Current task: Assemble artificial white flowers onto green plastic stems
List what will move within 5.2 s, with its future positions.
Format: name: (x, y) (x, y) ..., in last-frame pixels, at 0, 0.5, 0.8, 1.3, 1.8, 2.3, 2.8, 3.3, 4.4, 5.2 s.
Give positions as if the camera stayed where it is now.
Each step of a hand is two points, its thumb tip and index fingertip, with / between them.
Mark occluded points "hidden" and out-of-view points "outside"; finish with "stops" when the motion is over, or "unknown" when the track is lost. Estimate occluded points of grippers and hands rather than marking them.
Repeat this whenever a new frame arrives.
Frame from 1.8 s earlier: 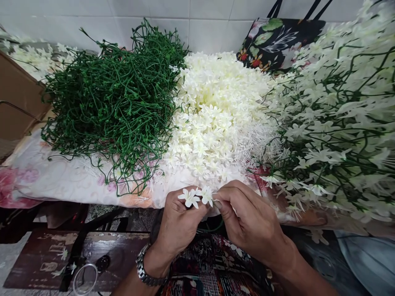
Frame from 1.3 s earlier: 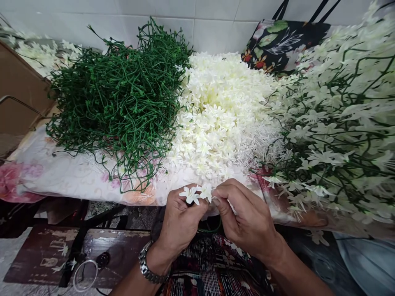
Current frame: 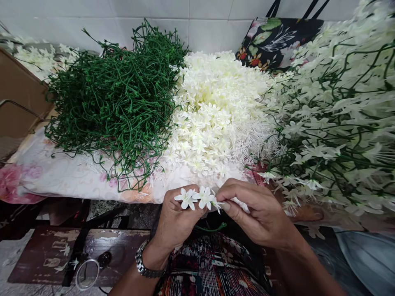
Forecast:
green stem sprig with white flowers: (197, 199) (196, 200) (195, 198) (193, 193) (192, 192) (195, 195) (197, 193) (187, 191) (180, 189) (176, 215)
left hand: (210, 202)/(204, 205) (211, 203)/(204, 208) (208, 200)/(200, 207) (203, 195)/(201, 203) (204, 194)/(202, 200) (205, 197)/(202, 203) (207, 196)/(200, 207) (204, 193)/(192, 203) (199, 188)/(186, 193) (198, 212)/(184, 201)
right hand: (224, 203)/(219, 208) (223, 202)/(219, 211) (223, 199)/(218, 207) (217, 192)/(215, 199) (217, 194)/(214, 200) (219, 195)/(215, 204) (218, 192)/(214, 201) (217, 198)/(211, 199) (229, 195)/(222, 185) (202, 209)/(193, 208)

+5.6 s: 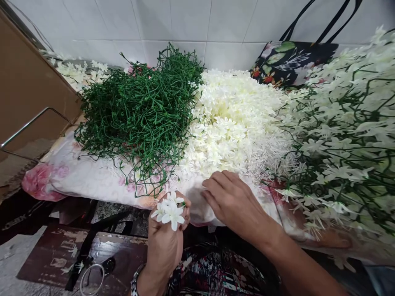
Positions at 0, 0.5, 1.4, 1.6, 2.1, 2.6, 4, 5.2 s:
green stem sprig with white flowers: (169, 211) (186, 197) (193, 188) (197, 196) (196, 204) (204, 213) (199, 220) (206, 204)
white blossom with stamen: hidden hidden (224, 183) (224, 192) (221, 197) (224, 200) (239, 224) hidden
left hand: (190, 204)/(186, 208) (199, 200)/(187, 194) (213, 189)/(204, 180) (221, 196)/(211, 188) (211, 204)/(212, 198) (216, 207)/(223, 207) (218, 215)/(221, 221) (220, 213)/(215, 207)
right hand: (209, 189)/(208, 195) (249, 180)/(245, 186) (240, 191)/(234, 198) (239, 203)/(233, 210) (234, 200)/(228, 208) (233, 201)/(227, 209) (248, 218)/(245, 227) (235, 205)/(233, 214)

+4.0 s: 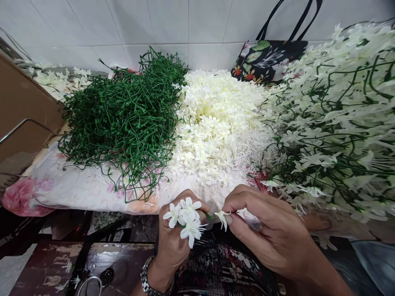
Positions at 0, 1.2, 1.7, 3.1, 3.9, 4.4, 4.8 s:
green stem sprig with white flowers: (186, 219) (194, 202) (195, 202) (186, 201) (187, 202) (187, 200) (182, 202)
white blossom with stamen: (222, 219) hidden hidden (207, 202) hidden hidden (205, 197)
left hand: (205, 212)/(208, 218) (209, 210)/(203, 205) (207, 209)/(205, 203) (204, 202)/(198, 204) (198, 205)/(196, 211) (199, 203)/(195, 200) (199, 205)/(195, 200)
right hand: (231, 211)/(227, 220) (221, 200)/(220, 209) (221, 198)/(217, 206) (218, 202)/(212, 206) (208, 197)/(206, 203) (209, 195)/(207, 202) (219, 198)/(214, 200)

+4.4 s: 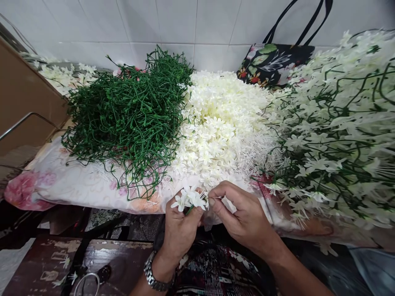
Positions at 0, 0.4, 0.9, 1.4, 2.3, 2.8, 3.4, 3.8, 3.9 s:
green stem sprig with white flowers: (190, 200) (185, 201) (192, 208) (198, 212) (196, 210) (198, 209) (187, 209) (186, 223) (188, 225)
white blossom with stamen: hidden (209, 197) (216, 205) (219, 207) (212, 204) (209, 202) (205, 201) (207, 209) (208, 210)
left hand: (201, 203)/(198, 200) (202, 205)/(198, 200) (200, 218)/(205, 211) (207, 214)/(201, 225) (205, 212)/(201, 218) (204, 202)/(204, 217) (198, 205)/(199, 213) (197, 208)/(203, 214) (198, 208)/(204, 214)
right hand: (213, 196)/(211, 203) (223, 199)/(218, 201) (225, 205)/(219, 206) (228, 204)/(222, 209) (222, 203)/(213, 208) (218, 202)/(212, 206) (217, 206)/(213, 208) (218, 215)/(214, 217) (218, 213)/(214, 218)

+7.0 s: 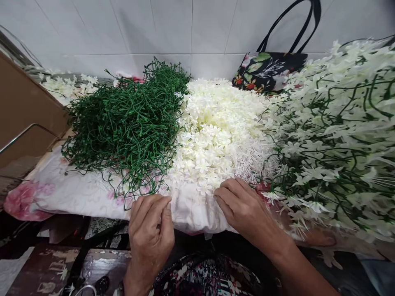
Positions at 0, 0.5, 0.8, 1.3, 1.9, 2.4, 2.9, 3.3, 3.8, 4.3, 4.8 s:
white blossom with stamen: hidden hidden hidden (208, 197) (213, 210) (215, 215) (215, 202) (211, 205) (212, 207) (212, 233) (214, 232)
green plastic stem: hidden hidden hidden hidden hidden hidden hidden (126, 199) (117, 212) (198, 226) (205, 232)
left hand: (168, 206)/(177, 203) (199, 188)/(204, 194) (200, 188)/(205, 194) (201, 194)/(206, 192) (212, 209)/(216, 211) (211, 212)/(215, 218) (146, 213)/(154, 208) (123, 202)/(127, 205) (118, 217)/(120, 223) (191, 227)/(201, 230) (201, 230)/(211, 236)
right hand: (220, 193)/(217, 202) (232, 199)/(228, 206) (230, 199)/(225, 205) (227, 202)/(223, 209) (221, 208)/(216, 215) (219, 214)/(210, 212) (221, 204)/(219, 208) (219, 211)/(216, 210) (218, 212)/(216, 211) (221, 229)/(221, 240) (223, 231)/(219, 240)

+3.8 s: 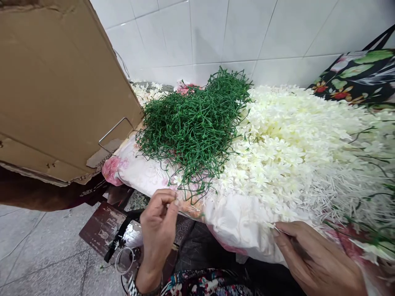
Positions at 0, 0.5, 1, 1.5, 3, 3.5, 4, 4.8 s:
white blossom with stamen: (270, 226) (278, 254) (278, 254) (275, 254) (278, 255) (276, 259) (270, 255) (268, 249)
green plastic stem: (175, 196) (253, 240) (264, 249) (267, 252) (267, 253) (269, 258) (265, 255) hidden
left hand: (175, 200)/(176, 206) (244, 238)/(258, 245) (258, 246)/(272, 258) (256, 247)/(267, 261) (260, 247)/(271, 266) (261, 250)/(269, 270) (255, 246)/(261, 269) (251, 244)/(259, 270)
right hand: (278, 235)/(275, 233) (293, 256)/(292, 267) (292, 259)/(285, 266) (284, 257)/(280, 264) (280, 259)/(274, 261) (282, 262)/(273, 265) (279, 258)/(273, 268) (276, 252)/(273, 264)

